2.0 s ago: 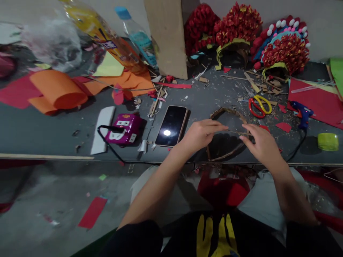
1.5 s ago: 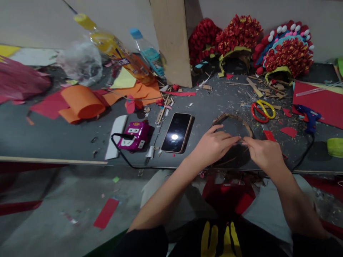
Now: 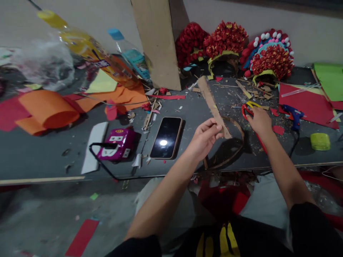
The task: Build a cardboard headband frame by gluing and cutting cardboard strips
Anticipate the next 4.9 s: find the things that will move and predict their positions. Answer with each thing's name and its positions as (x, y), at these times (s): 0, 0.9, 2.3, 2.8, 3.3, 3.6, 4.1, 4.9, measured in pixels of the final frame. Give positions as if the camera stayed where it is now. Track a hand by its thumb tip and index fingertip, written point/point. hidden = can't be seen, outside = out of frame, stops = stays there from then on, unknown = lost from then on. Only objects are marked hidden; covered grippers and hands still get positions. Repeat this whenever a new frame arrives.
brown cardboard strip: (214, 108) (188, 122) (185, 106) (189, 106) (188, 108) (192, 109) (195, 110) (197, 112)
red and yellow scissors: (247, 107) (257, 112) (249, 130) stops
left hand: (224, 127)/(220, 126) (222, 125)/(213, 124) (216, 121)/(210, 118) (216, 120)/(209, 119) (217, 120)/(209, 121) (221, 123)/(213, 123) (221, 122)/(214, 123) (224, 124)/(216, 122)
right hand: (248, 115)/(248, 111) (248, 125)/(255, 111) (246, 142)/(248, 130) (245, 141)/(250, 134) (245, 140)/(248, 127) (244, 142)/(247, 128) (246, 139)/(249, 133) (247, 139)/(248, 128)

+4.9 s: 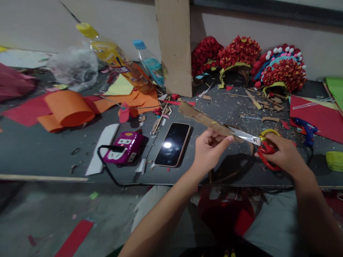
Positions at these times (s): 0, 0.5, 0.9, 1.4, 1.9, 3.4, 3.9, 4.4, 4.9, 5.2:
brown cardboard strip: (209, 122) (211, 124) (210, 124) (210, 125) (207, 121) (209, 124) (214, 124) (216, 128) (220, 126) (221, 123)
left hand: (237, 137)/(227, 134) (238, 137)/(228, 135) (238, 139)/(228, 137) (238, 137)/(224, 139) (238, 137)/(223, 135) (238, 139)/(220, 142) (244, 144)/(230, 140) (242, 145)/(235, 143) (241, 144)/(234, 139) (233, 138)/(224, 135)
right hand: (256, 152)/(259, 140) (255, 152)/(259, 139) (257, 151)/(260, 142) (255, 148)/(259, 140) (257, 151)/(260, 137) (255, 149)/(258, 141) (253, 151)/(257, 138) (254, 149)/(257, 139) stops

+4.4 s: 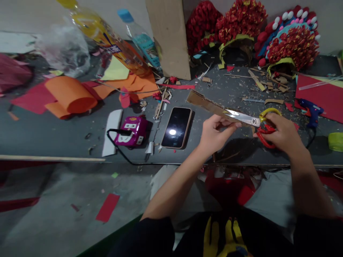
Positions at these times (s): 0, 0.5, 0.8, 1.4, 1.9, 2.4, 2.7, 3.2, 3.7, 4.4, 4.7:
brown cardboard strip: (217, 109) (220, 106) (221, 103) (225, 109) (224, 109) (221, 106) (221, 106) (227, 110) (232, 113) (230, 113) (229, 113)
left hand: (243, 125)/(236, 124) (242, 124)/(235, 121) (233, 118)/(225, 116) (231, 112)/(221, 116) (231, 112)/(223, 117) (227, 110)/(221, 114) (228, 110)/(221, 116) (233, 115)/(227, 119) (238, 118)/(233, 124) (232, 114)/(224, 117) (230, 112)/(224, 118)
right hand: (255, 131)/(259, 121) (252, 130)/(258, 122) (254, 129)/(261, 119) (250, 133)/(257, 122) (247, 134)/(256, 123) (244, 135)/(252, 122) (248, 134)/(254, 124) (254, 135)/(256, 125) (248, 135)/(255, 125) (252, 137)/(254, 127) (248, 138)/(251, 126)

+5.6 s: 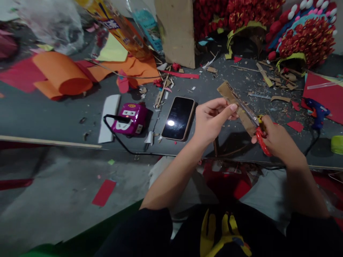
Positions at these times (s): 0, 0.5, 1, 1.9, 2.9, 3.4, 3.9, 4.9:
brown cardboard strip: (237, 108) (239, 110) (241, 111) (243, 113) (236, 108) (237, 102) (244, 105) (236, 104)
red and yellow scissors: (258, 124) (259, 124) (259, 123) (257, 123) (275, 111) (271, 112) (269, 115) (276, 114)
left hand: (241, 104)/(232, 113) (246, 109)/(234, 117) (249, 111)/(237, 117) (251, 115)/(239, 123) (234, 98)/(222, 104) (253, 118)/(244, 119) (252, 118)/(252, 112) (239, 109)/(244, 102)
right hand: (252, 134)/(256, 128) (251, 133)/(257, 126) (252, 132)/(256, 125) (252, 132)/(256, 126) (252, 130)/(258, 124) (247, 128)/(259, 122) (246, 133)/(254, 126) (249, 132)/(260, 125)

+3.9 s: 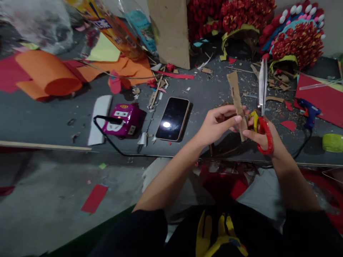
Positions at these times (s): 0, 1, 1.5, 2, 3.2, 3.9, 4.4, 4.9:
brown cardboard strip: (237, 105) (230, 104) (231, 105) (232, 105) (223, 97) (211, 86) (205, 83) (211, 87)
red and yellow scissors: (262, 114) (268, 114) (262, 115) (261, 118) (271, 111) (256, 122) (254, 124) (251, 127)
left hand: (245, 118)/(245, 112) (233, 109)/(238, 102) (235, 109)/(238, 104) (235, 110)/(239, 104) (232, 103)/(225, 101) (219, 92)/(213, 97) (217, 91)/(209, 96) (221, 96)/(214, 100)
right hand: (241, 132)/(249, 125) (243, 132)/(254, 124) (240, 131)/(252, 126) (240, 132)/(251, 125) (251, 120)/(263, 116) (246, 133)/(254, 124) (245, 135)/(253, 127) (245, 134)/(254, 132)

